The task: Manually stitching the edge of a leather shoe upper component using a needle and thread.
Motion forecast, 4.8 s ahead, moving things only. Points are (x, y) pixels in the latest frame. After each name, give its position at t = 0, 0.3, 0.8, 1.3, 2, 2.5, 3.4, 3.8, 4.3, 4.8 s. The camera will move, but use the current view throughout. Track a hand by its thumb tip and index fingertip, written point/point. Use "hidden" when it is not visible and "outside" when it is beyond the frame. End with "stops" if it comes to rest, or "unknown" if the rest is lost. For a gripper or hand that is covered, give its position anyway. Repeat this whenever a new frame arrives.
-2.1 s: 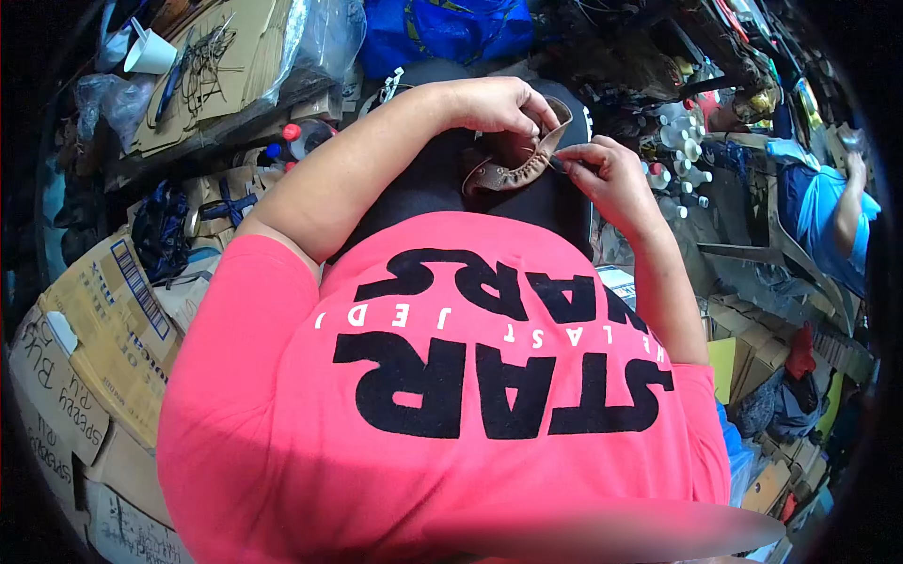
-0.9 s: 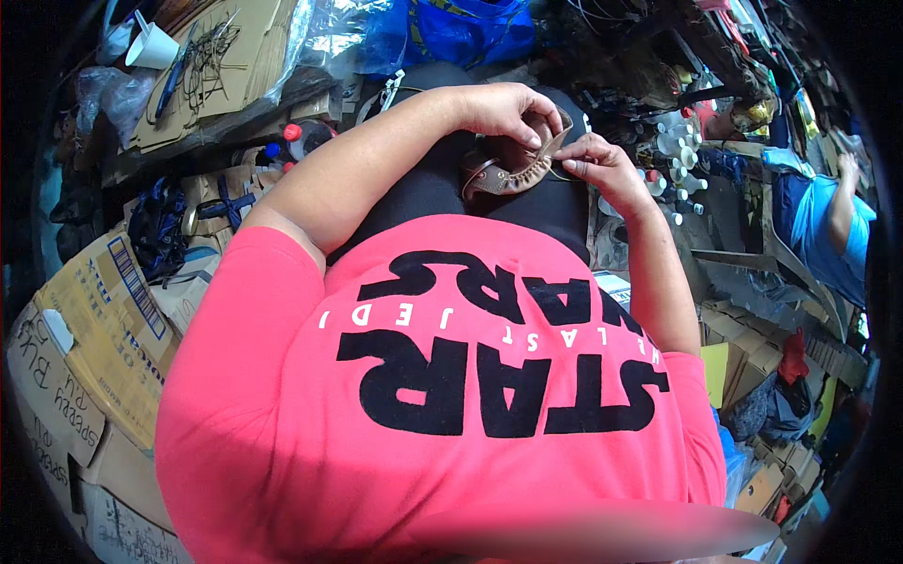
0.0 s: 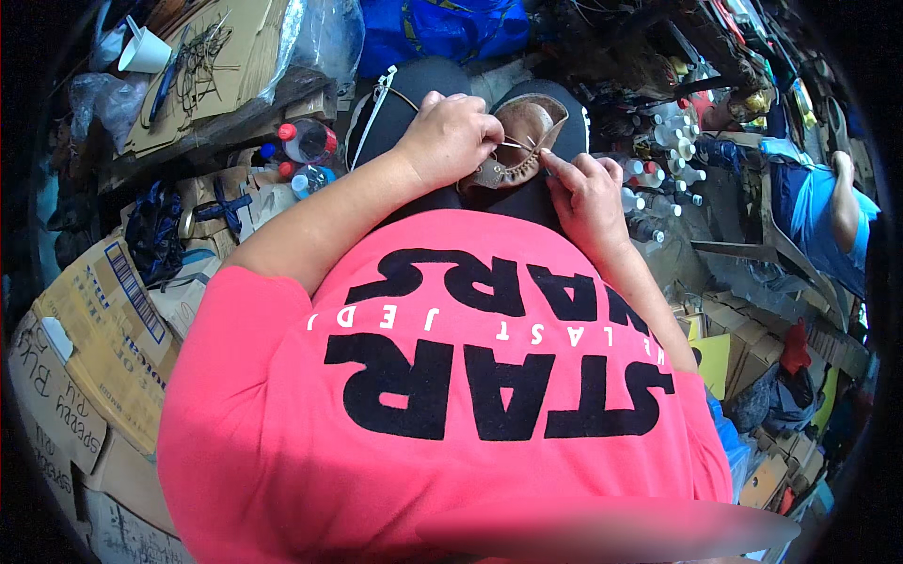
tan thread with needles: (525, 145) (536, 147) stops
left hand: (488, 142)/(493, 134) (508, 146)/(520, 137) (507, 146)/(517, 138) (508, 146)/(520, 141) (514, 140)/(519, 140) (513, 140)/(520, 137) (507, 143)/(522, 139) (511, 144)/(524, 142) (513, 146)/(524, 143) (503, 149)/(523, 138)
right hand: (556, 180)/(546, 155) (561, 174)/(550, 154) (568, 159)/(552, 150) (567, 160)/(552, 149) (566, 168)/(552, 152) (567, 166)/(553, 152) (568, 161)/(553, 150) (569, 162)/(553, 150) (568, 163)/(553, 151) (562, 167)/(553, 146)

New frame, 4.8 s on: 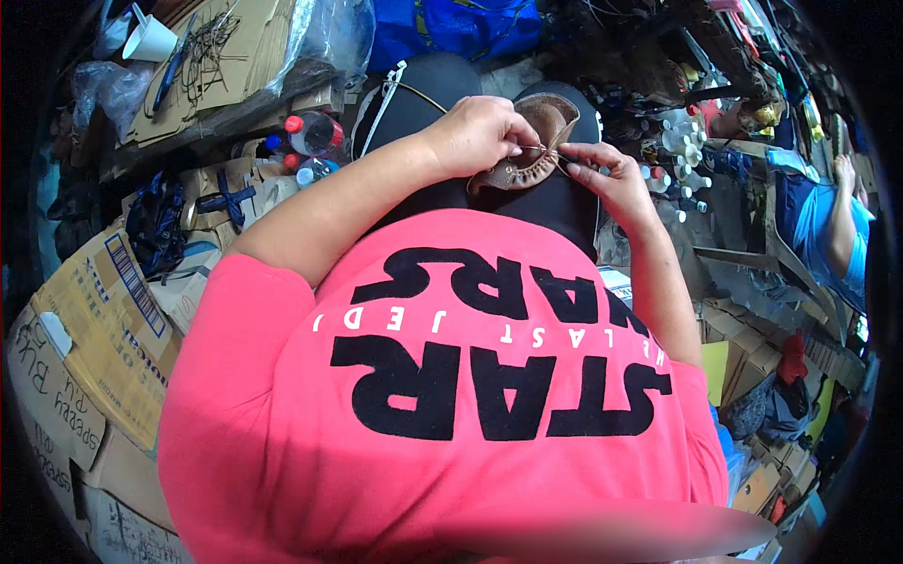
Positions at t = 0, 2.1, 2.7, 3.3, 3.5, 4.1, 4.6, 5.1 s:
tan thread with needles: (547, 152) (590, 191) (543, 160) (503, 137) (501, 137) (363, 345) (446, 172) (473, 152)
left hand: (512, 150)/(533, 140) (575, 157)/(571, 162) unknown
right hand: (571, 170)/(563, 148) (630, 113)/(610, 118) (718, 281)/(723, 276) (582, 160)/(588, 172) (609, 165)/(617, 181) (641, 175)/(634, 161) (624, 164)/(617, 149) (585, 166)/(582, 155)

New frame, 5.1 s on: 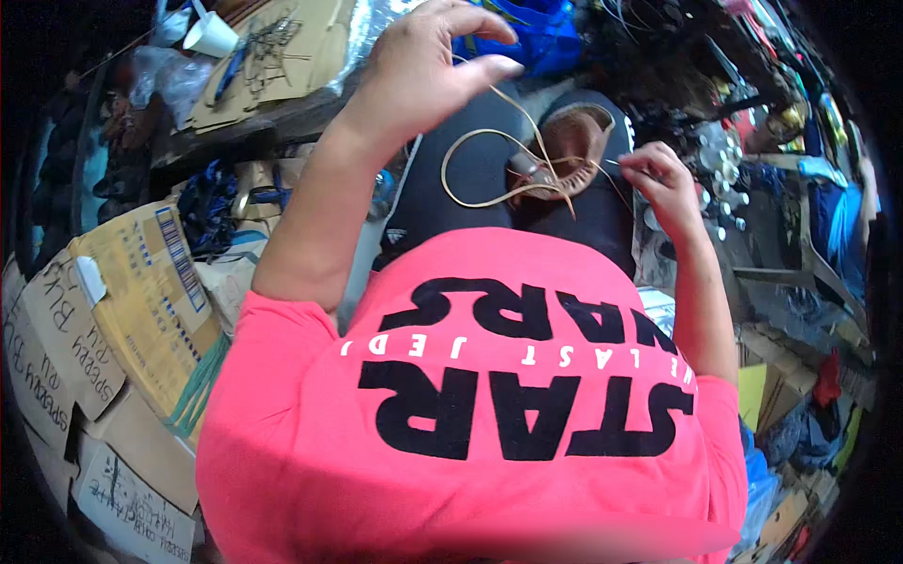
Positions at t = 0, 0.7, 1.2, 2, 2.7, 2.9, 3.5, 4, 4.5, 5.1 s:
brown leather shoe upper: (567, 152) (566, 166) (567, 164) (558, 172) (557, 162) (571, 153) (568, 152) (568, 152) (561, 164) (564, 165)
tan thread with needles: (525, 152) (549, 165) (552, 166) (550, 170) (545, 163) (571, 166) (577, 152) (582, 157) (600, 167) (581, 159)
left hand: (535, 85)/(540, 67) (592, 160)/(590, 146) (581, 156)/(595, 155) (571, 161)/(594, 161) (576, 145)/(588, 136) (565, 143)/(565, 122) (485, 36)/(516, 56) (465, 53)/(478, 45) (597, 152)/(589, 139) (582, 152)/(593, 153)
right hand: (628, 174)/(625, 163) (608, 172)/(604, 159) (603, 180)/(596, 165) (612, 170)/(600, 163) (598, 158)/(597, 154) (620, 160)/(614, 153) (688, 137)/(671, 143) (695, 183)/(695, 164) (640, 174)/(638, 168) (616, 168)/(609, 157)

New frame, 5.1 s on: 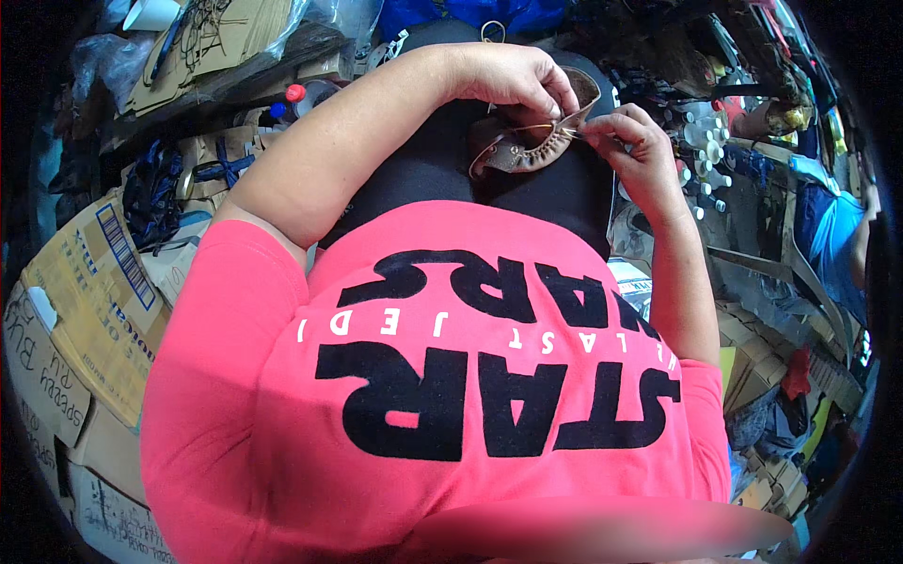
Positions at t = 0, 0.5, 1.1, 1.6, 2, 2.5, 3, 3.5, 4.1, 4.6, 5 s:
brown leather shoe upper: (533, 134) (533, 134) (529, 136) (538, 119) (538, 119) (538, 119) (548, 111) (544, 131) (542, 119) stops
tan thread with needles: (555, 125) (555, 126) (550, 128) (565, 130) (556, 120) (567, 130) (580, 130) (581, 150) (583, 130) (578, 134) (576, 135)
left hand: (556, 121)/(569, 121) (550, 122)/(570, 122) (551, 113)/(572, 101) (492, 80)/(497, 70) outside/(441, 34) (476, 112)/(479, 76) (540, 112)/(542, 95) (582, 123)/(578, 97) (566, 104)/(577, 101) (554, 104)/(578, 105) (567, 108)/(580, 105)
right hand: (594, 141)/(588, 128) (584, 151)/(574, 132) (580, 133)/(574, 126) (637, 116)/(629, 121) (680, 129)/(671, 162) (628, 130)/(632, 89) (577, 99)/(596, 98) (590, 160)/(613, 177) (618, 149)/(601, 126) (612, 143)/(597, 128) (610, 133)/(593, 119)

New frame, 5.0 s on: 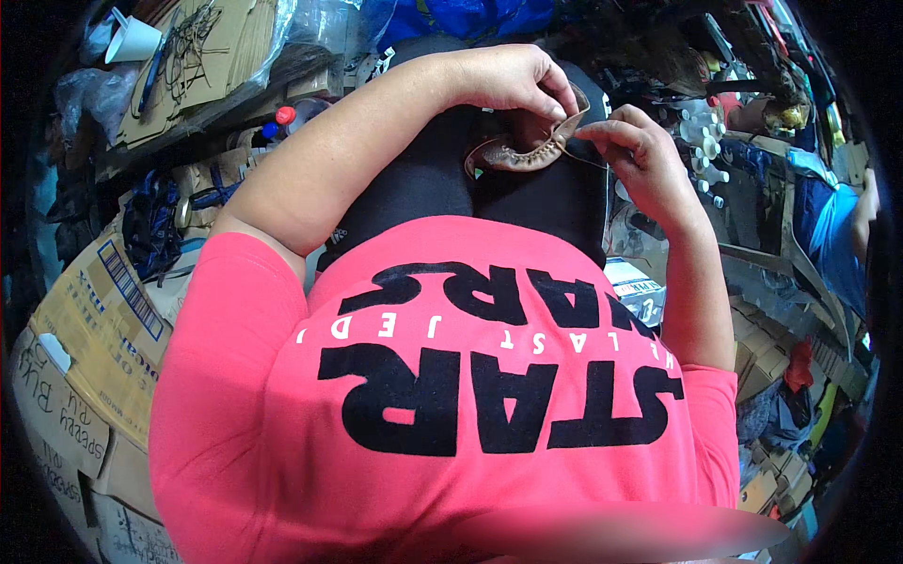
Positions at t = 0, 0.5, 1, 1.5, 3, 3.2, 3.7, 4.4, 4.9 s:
tan thread with needles: (569, 148) (569, 146) (565, 147) (568, 144) (539, 126) (550, 136) (553, 133) stops
left hand: (558, 122)/(572, 117) (551, 125)/(572, 121) (552, 124)/(573, 121) (544, 127)/(572, 120) (506, 126)/(508, 119) (518, 138)/(523, 131) (516, 123)/(526, 118) (521, 129)/(531, 122) (515, 133)/(535, 118)
right hand: (602, 145)/(585, 132) (602, 158)/(583, 139) (600, 144)/(581, 136) (594, 152)/(575, 134) (571, 171)/(561, 139) (580, 168)/(566, 142) (591, 139)/(569, 130) (595, 146)/(569, 131) (579, 153)/(568, 128)

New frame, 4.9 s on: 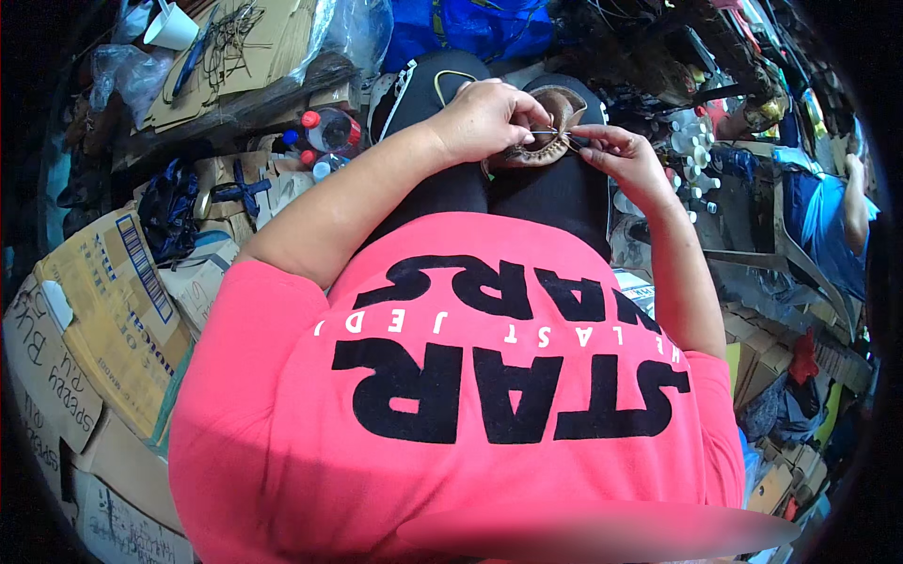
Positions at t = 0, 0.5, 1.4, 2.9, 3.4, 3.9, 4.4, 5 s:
tan thread with needles: (559, 134) (557, 136) (576, 141) (559, 132) (551, 130) (570, 138) (567, 139) (576, 150)
left hand: (526, 136)/(543, 123) (540, 131)/(537, 121) (543, 129)/(538, 122) (489, 122)/(498, 96) (468, 85)/(476, 51) (557, 134)/(557, 121) (552, 136)/(562, 131) (538, 118)/(545, 88)
right hand: (582, 154)/(572, 133) (570, 137)/(575, 134) (597, 135)/(597, 128) (592, 161)/(591, 151) (637, 157)/(629, 142) (581, 144)/(579, 132) (591, 154)/(578, 145) (589, 143)/(583, 136)

